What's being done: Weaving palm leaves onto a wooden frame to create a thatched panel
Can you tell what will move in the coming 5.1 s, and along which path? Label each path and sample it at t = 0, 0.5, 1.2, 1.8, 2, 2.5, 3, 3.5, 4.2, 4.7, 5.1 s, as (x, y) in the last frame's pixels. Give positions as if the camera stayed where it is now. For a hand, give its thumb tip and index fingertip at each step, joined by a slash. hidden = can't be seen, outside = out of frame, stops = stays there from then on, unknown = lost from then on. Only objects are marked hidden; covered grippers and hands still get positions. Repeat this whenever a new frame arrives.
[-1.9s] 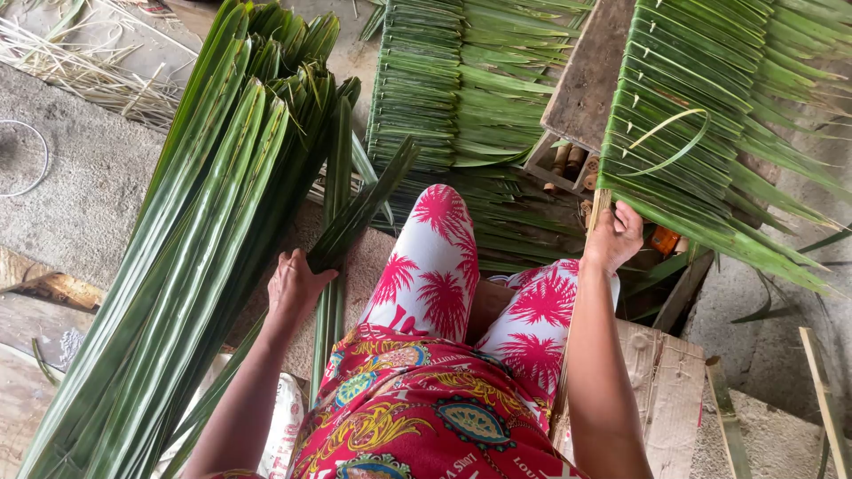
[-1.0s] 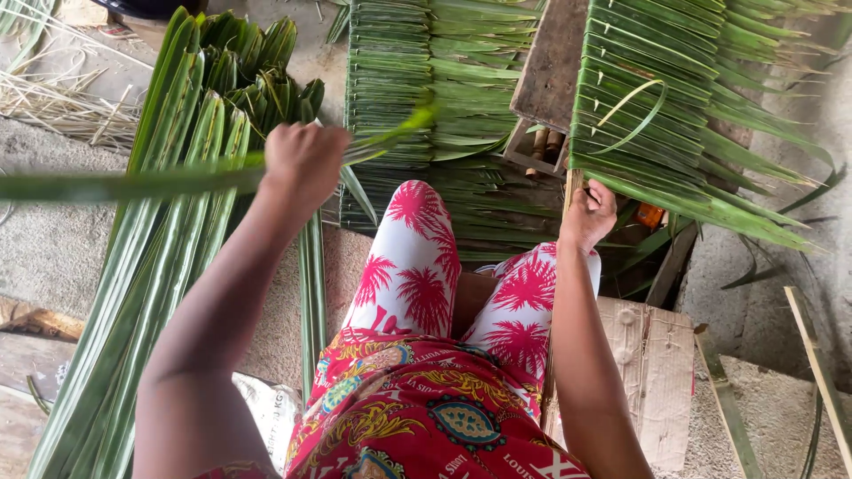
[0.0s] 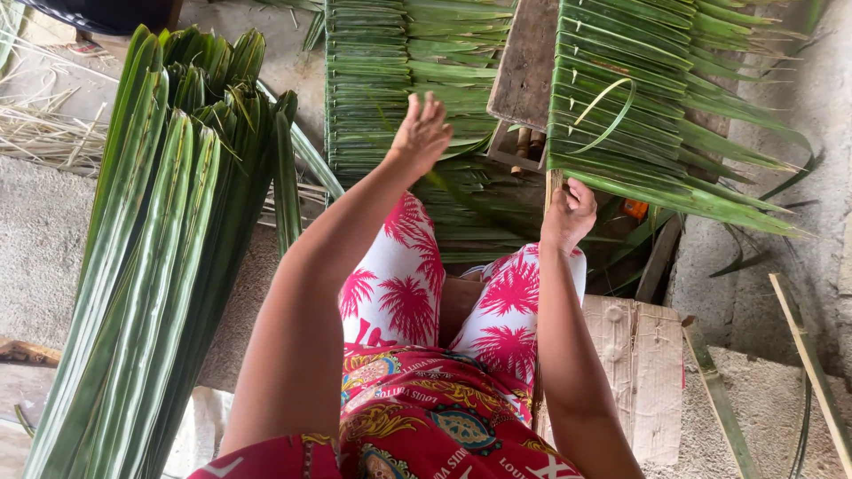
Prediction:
long green palm leaf: hidden hidden (121, 292) (105, 298) (95, 305) (95, 303) (196, 265) (339, 157) (550, 187) stops
left hand: (423, 152)/(444, 131) (312, 179)/(311, 164) (177, 238)/(144, 234) (124, 217)/(118, 218) (131, 224)/(118, 215) (119, 215)/(111, 211) (281, 172)/(290, 166) (440, 217)/(447, 213) (463, 222)/(460, 208) (392, 201)/(392, 185) (126, 242)/(113, 234)
right hand: (562, 189)/(573, 177) (561, 187)/(573, 176) (560, 189)/(572, 179) (564, 190)/(570, 182) (565, 190)/(571, 182) (564, 189)/(571, 181) (484, 194)/(485, 183) (494, 205)/(482, 180) (569, 180)/(574, 171) stops

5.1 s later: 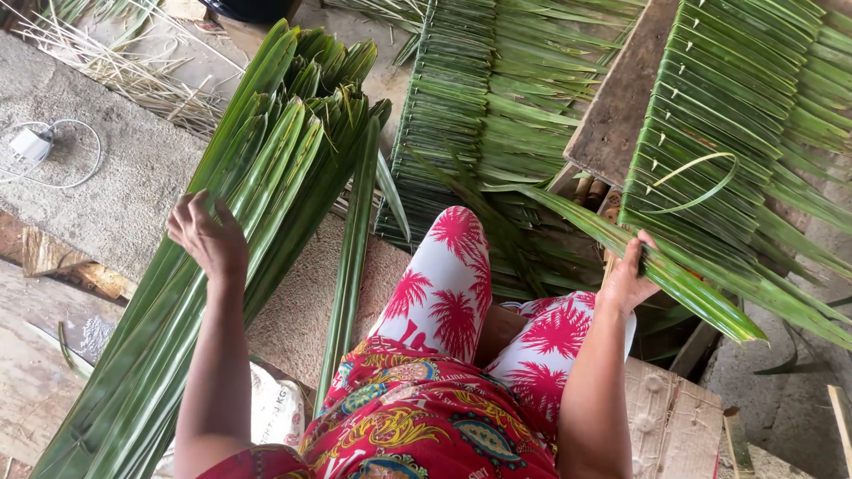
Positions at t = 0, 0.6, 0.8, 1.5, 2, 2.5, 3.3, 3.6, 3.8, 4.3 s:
long green palm leaf: (616, 241) (617, 243) (619, 245) (618, 245) (622, 238) (625, 243) (571, 227) (580, 232) (577, 225) (569, 207)
broad bright green palm leaf: (180, 286) (194, 278) (193, 277) (180, 276) (224, 220) (506, 109) (569, 248) (573, 253) (571, 249) (567, 228)
left hand: (220, 198)/(212, 188) (265, 215)/(237, 200) (263, 212)/(240, 199) (198, 182)/(206, 190) (233, 139)/(243, 144) (519, 95)/(533, 95) (564, 239)/(563, 234) (564, 242)/(565, 241) (563, 234)/(564, 237) (552, 221)/(556, 220)
right hand: (639, 237)/(646, 231) (638, 239)/(645, 233) (634, 240)/(642, 234) (634, 240)/(641, 235) (638, 239)/(646, 230) (631, 235)/(643, 229) (592, 229)/(626, 213) (604, 229)/(616, 216) (618, 229)/(610, 219) (555, 237)/(569, 235)

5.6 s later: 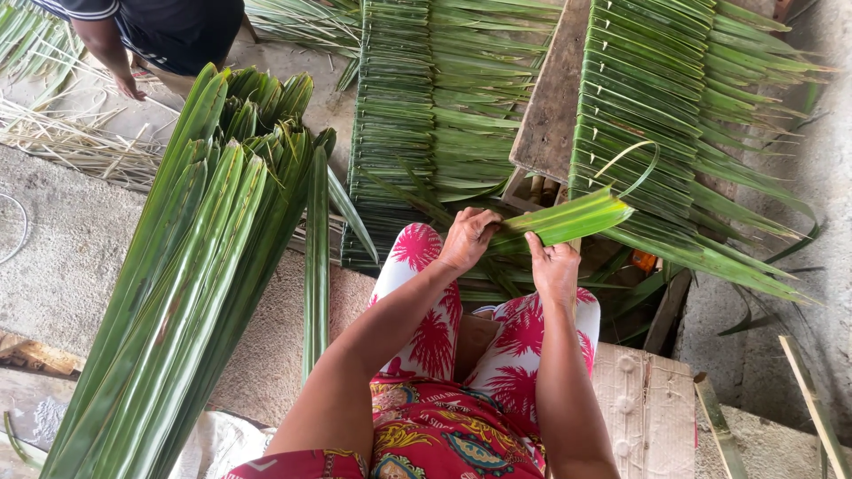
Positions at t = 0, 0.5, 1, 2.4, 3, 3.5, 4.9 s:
long green palm leaf: (513, 225) (512, 221) (514, 223) (513, 222) (513, 221) (520, 220) (551, 229)
broad bright green palm leaf: (514, 238) (518, 231) (519, 232) (518, 231) (519, 230) (520, 236) (550, 243)
left hand: (499, 225)/(500, 222) (498, 229)/(502, 225) (499, 231)/(503, 228) (493, 228)/(499, 223) (494, 231)/(499, 225) (501, 226)/(502, 198) (520, 263)/(526, 226)
right hand: (532, 236)/(538, 252) (517, 237)/(525, 250) (518, 237)/(522, 243) (512, 237)/(520, 240) (517, 234)/(523, 240) (543, 238)/(545, 237) (639, 258)/(638, 279)

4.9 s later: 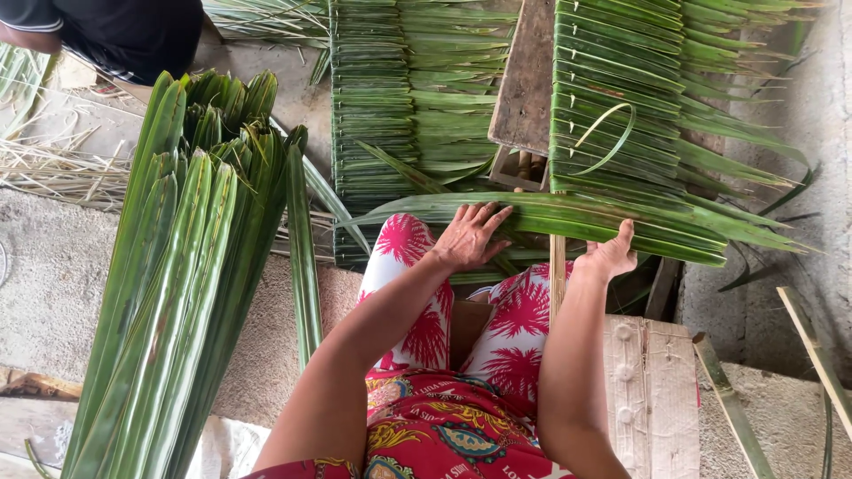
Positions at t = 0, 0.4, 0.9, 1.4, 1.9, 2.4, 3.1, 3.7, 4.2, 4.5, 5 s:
long green palm leaf: (539, 205) (538, 205) (543, 206) (540, 206) (537, 203) (534, 201) (539, 205) (545, 203) (548, 197) (536, 199) (556, 208)
left hand: (510, 243)/(512, 205) (502, 236)/(512, 211) (497, 235)/(509, 213) (500, 235)/(508, 213) (503, 228)/(509, 208) (497, 227)/(508, 205) (558, 235)/(567, 205) (553, 234)/(565, 201) (562, 225)/(561, 198) (523, 206)/(520, 202) (564, 207)/(540, 222)
right hand: (630, 225)/(633, 246) (629, 221)/(632, 242) (621, 220)/(630, 239) (623, 217)/(631, 236) (622, 219)/(629, 237) (605, 222)/(602, 237) (602, 223)/(592, 238) (604, 219)/(593, 232) (573, 207)/(569, 222) stops

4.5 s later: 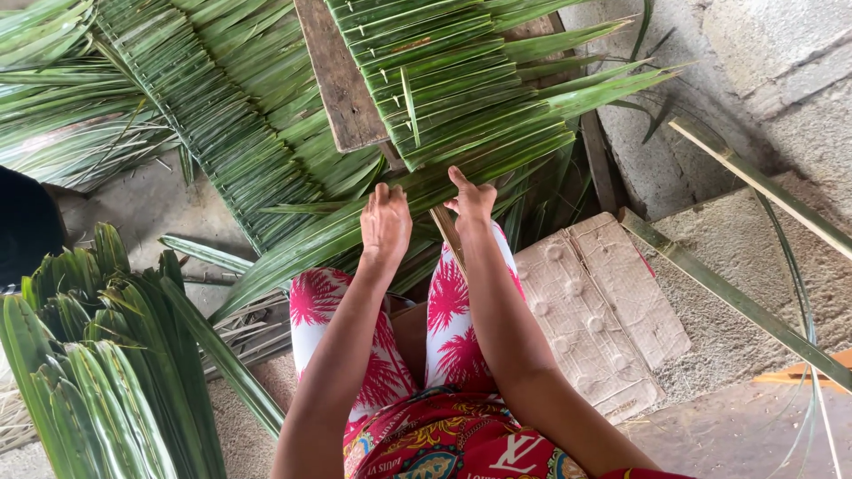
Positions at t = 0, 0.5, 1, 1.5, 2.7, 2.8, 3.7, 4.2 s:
long green palm leaf: (413, 184) (437, 180) (439, 181) (459, 173) (448, 168) stops
broad bright green palm leaf: (421, 196) (443, 190) (443, 193) (461, 185) (451, 179) stops
left hand: (403, 198)/(398, 196) (436, 178)/(428, 202) (436, 175)/(428, 185) (436, 170)/(429, 179) (423, 200)/(416, 185) (416, 195)/(411, 182) (425, 161)/(421, 171) (428, 152)/(427, 162)
right hand: (449, 169)/(456, 178) (451, 169)/(462, 181) (443, 167)/(458, 179) (496, 151)/(504, 179) (489, 153)/(495, 163) (489, 154)/(499, 167) stops

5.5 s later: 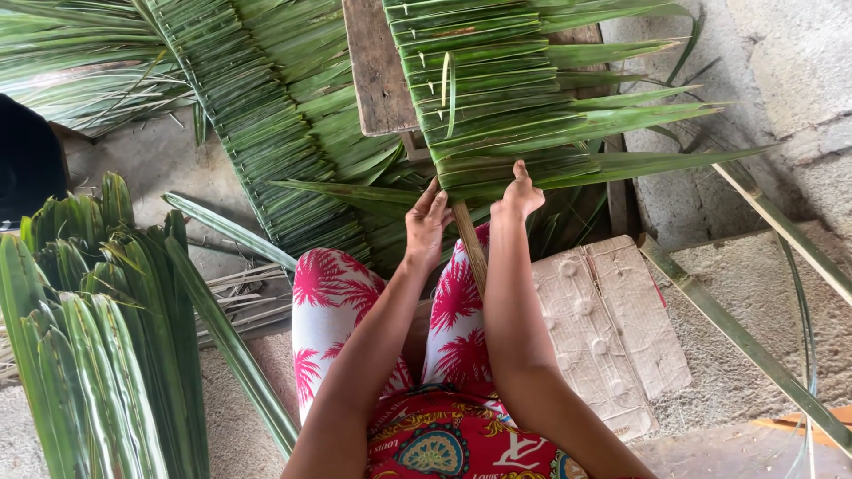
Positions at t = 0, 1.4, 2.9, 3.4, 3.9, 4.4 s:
left hand: (444, 195)/(437, 180) (442, 182)/(436, 170) (446, 159)/(440, 167) (461, 152)/(444, 158) stops

